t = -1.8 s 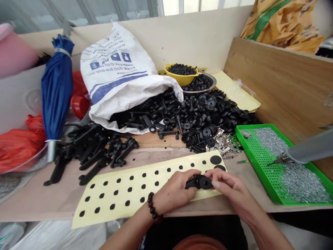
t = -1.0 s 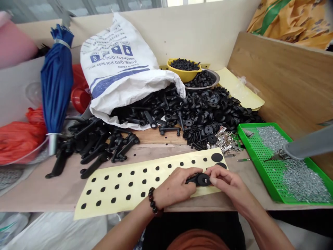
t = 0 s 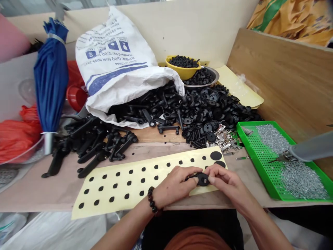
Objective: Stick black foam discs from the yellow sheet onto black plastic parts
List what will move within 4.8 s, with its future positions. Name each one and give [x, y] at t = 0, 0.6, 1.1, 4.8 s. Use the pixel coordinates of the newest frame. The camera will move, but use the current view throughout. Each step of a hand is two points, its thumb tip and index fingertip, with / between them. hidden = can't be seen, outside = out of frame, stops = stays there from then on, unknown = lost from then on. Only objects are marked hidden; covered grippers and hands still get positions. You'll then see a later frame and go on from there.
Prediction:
black foam disc: [203, 180] [204, 181] [196, 178] hidden
left hand: [197, 180]/[206, 181] [202, 179]/[207, 182] [196, 179]/[198, 173] [162, 156]/[167, 154]
right hand: [208, 177]/[213, 184] [208, 179]/[213, 185] [214, 174]/[207, 172] [231, 187]/[224, 186]

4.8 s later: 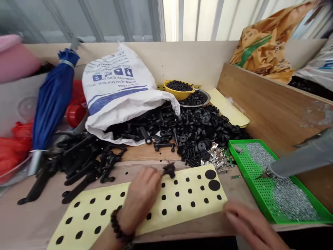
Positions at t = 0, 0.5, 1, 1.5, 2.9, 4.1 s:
black plastic crank handle: [165, 172] [189, 196] hidden hidden [173, 202] [192, 202]
black foam disc: [214, 185] [214, 185] [214, 185] [214, 185] [210, 189] [209, 189]
left hand: [158, 177]/[163, 174] [183, 201]/[190, 200] [213, 199]/[211, 193] [213, 198]/[212, 192] [213, 204]/[210, 197] [189, 206]/[195, 202]
right hand: [227, 210]/[220, 210] [219, 190]/[214, 186] [220, 189]/[215, 185] [221, 187]/[217, 186] [220, 192]/[219, 196] [221, 196]/[219, 200]

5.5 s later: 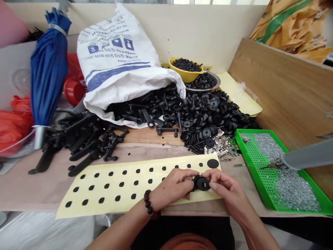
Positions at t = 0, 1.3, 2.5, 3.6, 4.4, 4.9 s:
black plastic crank handle: [194, 183] [192, 184] [179, 195] [187, 182] [194, 192] [183, 206]
black foam disc: [203, 184] [202, 185] [190, 182] [183, 169] [183, 183] [171, 196]
left hand: [196, 185]/[206, 185] [199, 193]/[205, 186] [192, 177]/[197, 175] [179, 167]/[184, 163] [182, 176]/[187, 176] [174, 185]/[173, 190]
right hand: [211, 183]/[214, 189] [208, 183]/[212, 189] [201, 184]/[196, 177] [189, 189]/[192, 166] [193, 200]/[187, 184] [180, 213]/[171, 203]

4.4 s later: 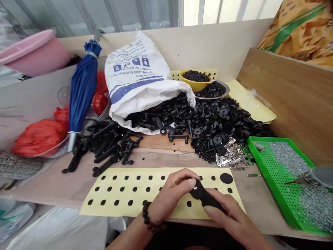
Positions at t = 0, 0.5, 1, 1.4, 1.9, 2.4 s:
black plastic crank handle: [207, 199] [197, 211] hidden hidden hidden hidden
black foam disc: [196, 189] [185, 201] hidden hidden hidden hidden
left hand: [196, 182]/[201, 182] [188, 189]/[187, 195] [99, 231]/[101, 221] [218, 212]/[219, 198] [227, 201]/[224, 186] [228, 197]/[225, 186]
right hand: [207, 207]/[200, 191] [194, 219]/[184, 208] unknown

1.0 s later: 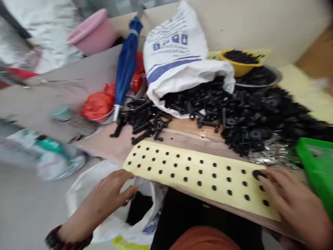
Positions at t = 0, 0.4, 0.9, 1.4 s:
left hand: [139, 183]/[139, 178] [249, 203]/[253, 192] [259, 197]/[257, 182] [261, 194]/[259, 182]

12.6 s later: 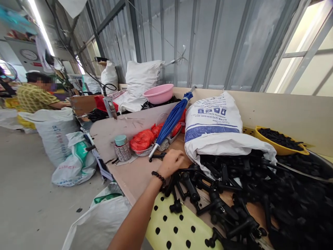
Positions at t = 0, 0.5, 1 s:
black plastic crank handle: hidden [170, 150] outside
left hand: [184, 160]/[184, 158] [173, 149]/[171, 146] outside/[273, 247]

